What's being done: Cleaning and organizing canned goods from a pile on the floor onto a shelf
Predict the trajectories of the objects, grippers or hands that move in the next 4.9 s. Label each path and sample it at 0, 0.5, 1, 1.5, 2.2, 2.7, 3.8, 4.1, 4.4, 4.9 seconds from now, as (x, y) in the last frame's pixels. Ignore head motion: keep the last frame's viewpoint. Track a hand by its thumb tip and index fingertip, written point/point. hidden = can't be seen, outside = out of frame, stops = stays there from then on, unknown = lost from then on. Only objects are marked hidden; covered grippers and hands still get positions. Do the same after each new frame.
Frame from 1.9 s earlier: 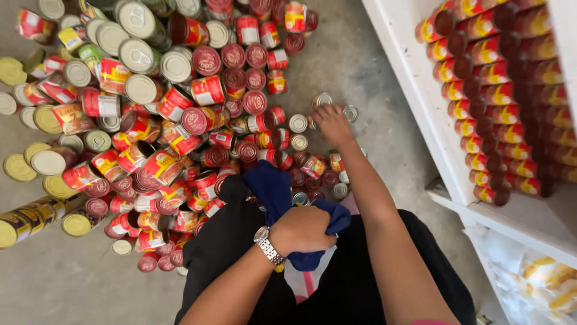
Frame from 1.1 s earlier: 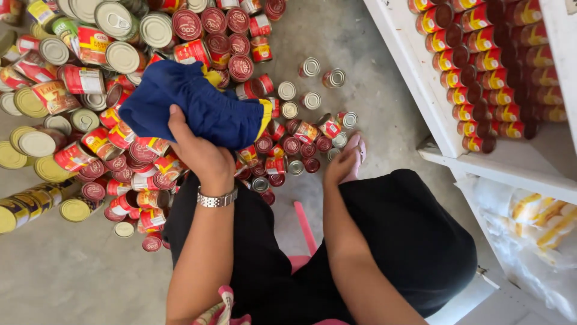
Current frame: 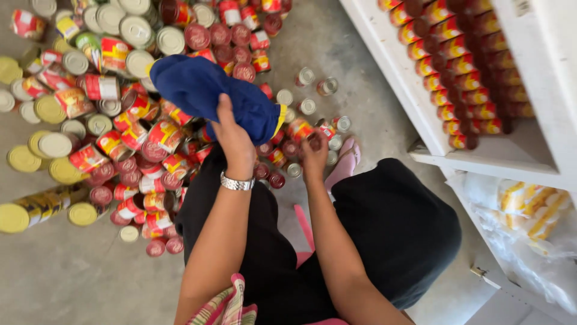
blue and yellow cloth: (216, 95) (292, 90) (284, 95) (284, 98) (331, 128) (326, 119) (320, 99) (302, 108) (299, 105) (295, 159)
red and yellow can with red lid: (301, 131) (346, 98) (327, 115) (330, 158) (410, 126) (392, 140) (347, 132) (338, 130) (319, 137) (319, 151)
left hand: (221, 96)/(217, 87) (269, 93)/(293, 86) (258, 101)/(272, 98) (261, 105)/(265, 103) (317, 150)/(312, 137) (319, 135)/(336, 119) (340, 138)/(332, 102) (328, 136)/(323, 110) (298, 99)/(297, 94) (298, 95)/(306, 98)
right hand: (302, 142)/(316, 132) (335, 123)/(366, 96) (327, 119)/(339, 86) (314, 148)/(319, 132) (382, 128)/(373, 110) (368, 130)/(384, 99) (322, 127)/(335, 95) (319, 134)/(324, 106) (305, 150)/(313, 110) (305, 168)/(304, 124)

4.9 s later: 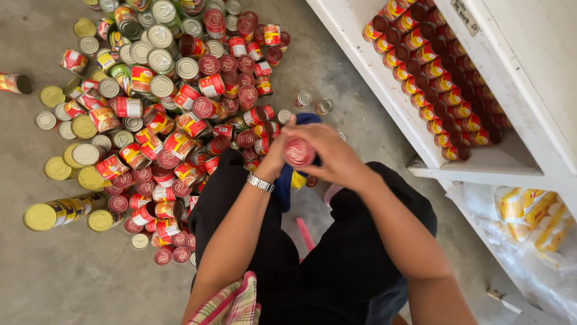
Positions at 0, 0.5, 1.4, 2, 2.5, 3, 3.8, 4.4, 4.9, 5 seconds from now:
blue and yellow cloth: (290, 172) (278, 111) (265, 112) (267, 113) (311, 190) (275, 117) (298, 133) (285, 106) (275, 114) (276, 116)
red and yellow can with red lid: (299, 151) (308, 124) (300, 119) (303, 115) (304, 136) (314, 112) (362, 75) hidden hidden hidden
left hand: (288, 115)/(298, 119) (291, 117)/(288, 112) (286, 132)/(287, 123) (286, 133)/(284, 116) (260, 119)/(291, 122) (321, 158)/(305, 124) (290, 108)/(290, 115) (270, 101)/(289, 95) (259, 110)/(279, 105) (259, 110)/(277, 106)
right hand: (292, 170)/(288, 131) (303, 136)/(310, 97) (303, 128)/(306, 103) (285, 130)/(297, 94) (300, 156)/(291, 118) (316, 123)/(312, 103) (366, 82)/(380, 58) (402, 39)/(406, 36) unknown

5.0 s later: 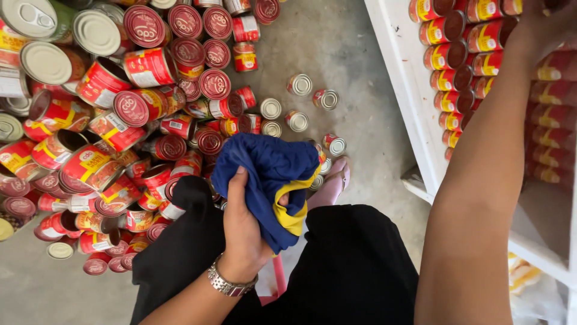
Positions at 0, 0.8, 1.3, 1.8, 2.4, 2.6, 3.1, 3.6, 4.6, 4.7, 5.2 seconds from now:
blue and yellow cloth: (270, 183) (159, 210) (164, 217) (191, 203) (163, 225) (176, 237) (239, 204) (222, 204) (290, 294) (286, 297) (271, 222)
red and yellow can with red lid: hidden hidden hidden hidden (283, 184) (283, 184) (288, 182) (294, 181) (327, 317) outside outside
small red can with silver lid: hidden (320, 167) (320, 167) (331, 163) (335, 182) (338, 187) (338, 187) (338, 187) hidden hidden hidden
left hand: (242, 168)/(277, 163) (115, 223)/(147, 203) (105, 219)/(136, 201) (158, 197)/(183, 187) (104, 236)/(121, 211) (113, 253)/(136, 226) (186, 209)/(193, 179) (184, 204)/(190, 173) outside/(283, 258) outside/(293, 244) (291, 203)/(290, 170)
right hand: outside (315, 108)/(322, 105) (326, 128)/(329, 118) (321, 162)/(340, 147) (325, 182)/(335, 175) (284, 191)/(293, 177) (273, 178)/(285, 169) (287, 188)/(308, 170) outside/(328, 290) outside/(328, 294) outside

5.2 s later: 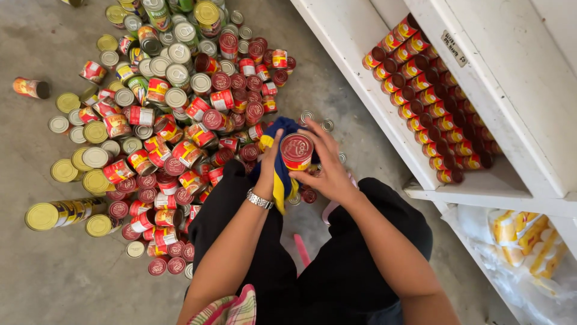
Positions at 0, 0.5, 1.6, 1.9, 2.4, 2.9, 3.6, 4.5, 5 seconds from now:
blue and yellow cloth: (278, 162) (300, 184) (298, 143) (295, 143) (278, 141) (284, 144) (276, 136) (299, 174) (301, 175)
red and yellow can with red lid: (297, 152) (298, 152) (320, 141) (313, 143) (300, 147) (300, 150) (309, 132) (307, 152) (339, 162)
left hand: (288, 143)/(286, 126) (286, 147)/(289, 146) (316, 162)/(305, 139) (314, 168)/(308, 149) (284, 138)/(275, 125) (284, 130)/(296, 132) (295, 147)/(287, 146) (281, 136)/(298, 142) (306, 150)/(307, 161)
right hand: (287, 176)/(298, 130) (296, 164)/(298, 135) (315, 154)/(317, 126) (319, 150)/(313, 121) (297, 165)/(292, 131) (297, 160)/(303, 154) (318, 130)/(321, 114) (298, 172)/(305, 132) (339, 179)/(334, 146)

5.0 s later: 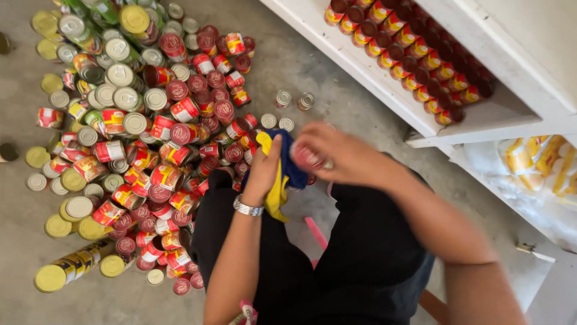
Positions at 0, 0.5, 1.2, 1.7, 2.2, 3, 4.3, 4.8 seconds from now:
blue and yellow cloth: (281, 167) (279, 166) (268, 165) (267, 164) (263, 116) (221, 120) (182, 138) (185, 137)
red and yellow can with red lid: (307, 155) (384, 32) outside outside outside stops
small red can with silver lid: hidden (294, 150) (294, 150) (294, 150) (294, 150) (294, 150) (288, 147) (309, 118)
left hand: (278, 140)/(284, 149) (321, 152)/(310, 172) (322, 161)/(308, 175) (321, 160)/(309, 173) (276, 111)/(275, 123) (202, 134)/(196, 122) (158, 156)/(152, 143) (165, 158)/(159, 144)
right hand: (314, 171)/(298, 137) (389, 39)/(404, 14) outside outside (371, 8)/outside (346, 57)/(344, 57) (291, 158)/(290, 139) (302, 122)/(309, 111)

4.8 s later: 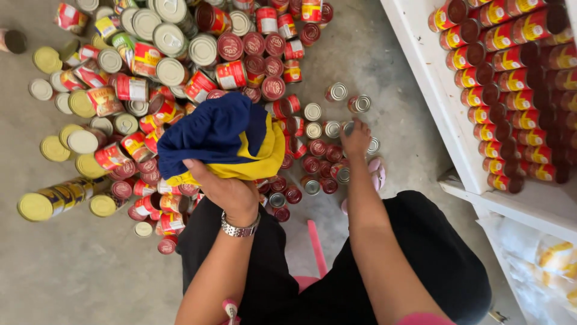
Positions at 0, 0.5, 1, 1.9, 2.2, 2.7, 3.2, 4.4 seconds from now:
blue and yellow cloth: (223, 140) (286, 129) (349, 165) (347, 185) (347, 182) (334, 195) (330, 183) (347, 170)
red and yellow can with red lid: hidden hidden (391, 191) (393, 182) (380, 179) (370, 176) (357, 182) (381, 176)
small red can with silver lid: (350, 130) (361, 135) hidden hidden hidden hidden hidden hidden
left hand: (192, 161)/(189, 136) (256, 138)/(269, 129) (379, 220)/(373, 168) (363, 179)/(363, 173) (368, 183)/(355, 154) (334, 149)/(348, 151) (318, 164)/(331, 143) (374, 186)/(363, 173)
right hand: (340, 128)/(352, 119) (305, 144)/(308, 138) (398, 164)/(382, 166) (377, 181)/(389, 157) (381, 180)/(377, 165) (344, 196)/(367, 156) (342, 204)/(369, 161) (370, 184)/(387, 156)

